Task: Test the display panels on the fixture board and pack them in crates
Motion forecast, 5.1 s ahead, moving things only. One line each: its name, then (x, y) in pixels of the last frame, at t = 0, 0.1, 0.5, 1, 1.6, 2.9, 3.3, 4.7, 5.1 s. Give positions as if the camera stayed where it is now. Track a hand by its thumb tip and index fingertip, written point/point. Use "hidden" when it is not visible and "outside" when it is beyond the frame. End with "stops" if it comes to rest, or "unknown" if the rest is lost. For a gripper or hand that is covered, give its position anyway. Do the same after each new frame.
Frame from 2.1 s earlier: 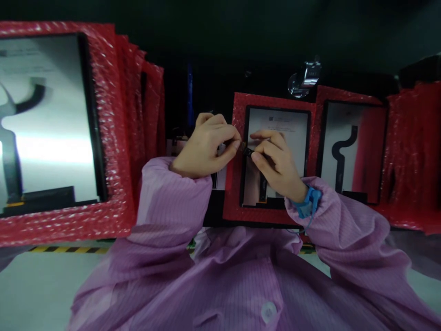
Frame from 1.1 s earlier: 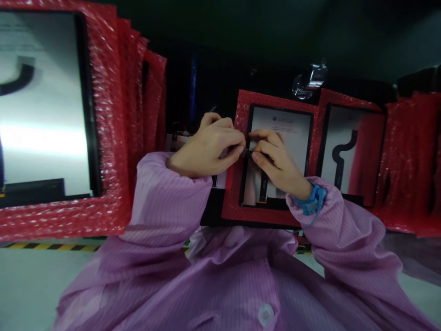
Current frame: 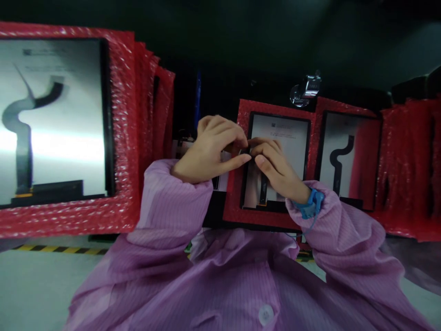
display panel with black flex cable: (277, 164) (277, 165) (277, 165) (277, 165) (281, 167) (220, 147) (241, 142) hidden hidden
orange test ribbon cable: (238, 153) (223, 152) (221, 145) (221, 145) (221, 145) hidden hidden hidden hidden
clear protective film: hidden hidden hidden hidden hidden (222, 148) (244, 143) (243, 151) (293, 125)
left hand: (246, 151)/(241, 148) (225, 149)/(227, 143) (212, 186)/(219, 172) (217, 189)/(226, 174) (240, 203)/(252, 187) (168, 156)/(188, 141) (195, 159)/(217, 134) unknown
right hand: (256, 157)/(250, 161) (267, 152)/(252, 153) (273, 146)/(259, 148) (297, 159)/(295, 149) (308, 187)/(313, 172) (246, 202)/(246, 161) (231, 198)/(294, 117) (335, 90)/(322, 96) unknown

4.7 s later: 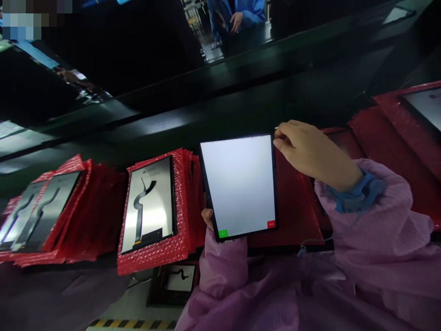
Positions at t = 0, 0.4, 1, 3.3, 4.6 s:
display panel with black flex cable: hidden hidden (245, 184) (243, 182) (271, 189)
clear protective film: (240, 187) (239, 173) (246, 182) hidden hidden
right hand: (276, 140)/(274, 143) (257, 194)/(273, 205) (270, 167)/(292, 166) unknown

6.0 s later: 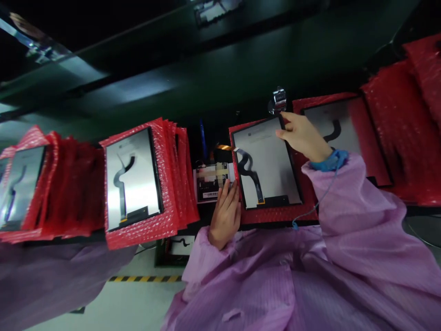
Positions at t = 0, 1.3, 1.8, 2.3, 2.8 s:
orange test ribbon cable: (224, 147) (228, 163) (231, 166) (233, 166) (212, 138)
left hand: (238, 203)/(242, 185) (232, 169)/(232, 164) (230, 168)/(231, 173) (231, 166)/(231, 173) (252, 190)/(235, 166)

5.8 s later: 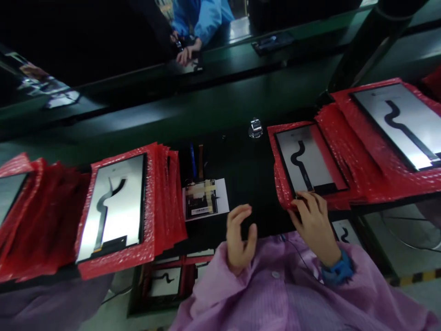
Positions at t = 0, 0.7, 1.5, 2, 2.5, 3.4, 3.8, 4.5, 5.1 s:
display panel with black flex cable: (309, 161) (309, 161) (312, 161) (307, 164) (257, 198) (251, 186) stops
red bubble-wrap sleeve: (308, 165) (308, 165) (311, 165) (306, 167) (255, 197) (250, 184) stops
orange test ribbon cable: (201, 160) (201, 160) (201, 160) (201, 160) (201, 160) (201, 160) (193, 151) (190, 155) (206, 166)
left hand: (249, 224)/(247, 214) (289, 192)/(286, 186) (296, 183)/(292, 202) (293, 182)/(286, 174) (242, 217)/(238, 210) (206, 166)/(204, 158) (201, 170)/(198, 152) (194, 156)/(186, 147) (213, 167)/(218, 173)
right hand: (291, 208)/(289, 203) (295, 206)/(295, 202) (304, 201)/(301, 205) (304, 211)/(299, 210) (284, 207)/(284, 194) (255, 186)/(258, 179) (236, 186)/(238, 165) (237, 194)/(235, 169) (235, 191)/(238, 159)

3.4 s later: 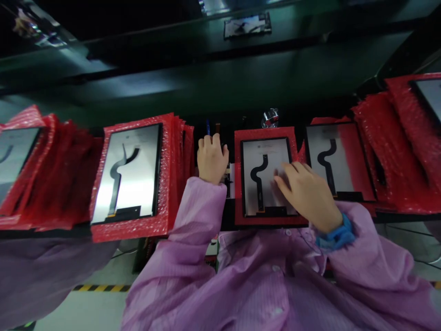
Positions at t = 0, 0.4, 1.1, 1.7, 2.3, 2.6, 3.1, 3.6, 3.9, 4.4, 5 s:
orange test ribbon cable: (218, 130) (212, 128) (215, 131) (231, 147) (227, 150) (228, 149) (230, 150) (237, 160) (240, 165) stops
left hand: (223, 148)/(221, 139) (217, 151)/(215, 131) (216, 134)/(207, 122) (235, 149)/(237, 157) (234, 150)/(236, 159) (233, 149)/(236, 157) (233, 149)/(234, 157) (236, 158)/(236, 166) (238, 164)/(238, 171) (240, 166)/(239, 173) (240, 167)/(238, 174)
right hand: (275, 176)/(278, 169) (253, 173)/(258, 151) (252, 182)/(254, 155) (252, 178)/(260, 145) (252, 178)/(258, 153) (247, 185)/(256, 155) (250, 182)/(269, 143) (247, 163)/(249, 177) (244, 172)/(250, 179) stops

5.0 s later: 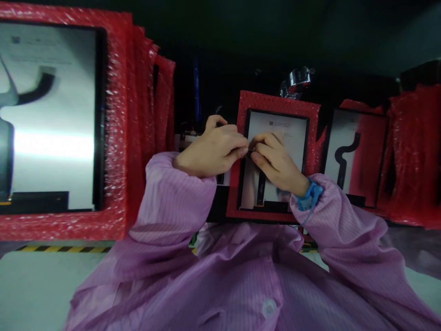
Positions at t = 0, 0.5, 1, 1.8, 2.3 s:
orange test ribbon cable: (246, 147) (247, 146) (245, 151) (240, 149) (224, 138)
left hand: (245, 149)/(240, 158) (246, 149)/(240, 158) (247, 153)/(240, 160) (246, 150)/(246, 144) (217, 179)/(221, 165)
right hand: (251, 154)/(253, 162) (251, 153)/(252, 161) (249, 159)/(250, 162) (258, 159)/(250, 157) (287, 131)/(271, 137)

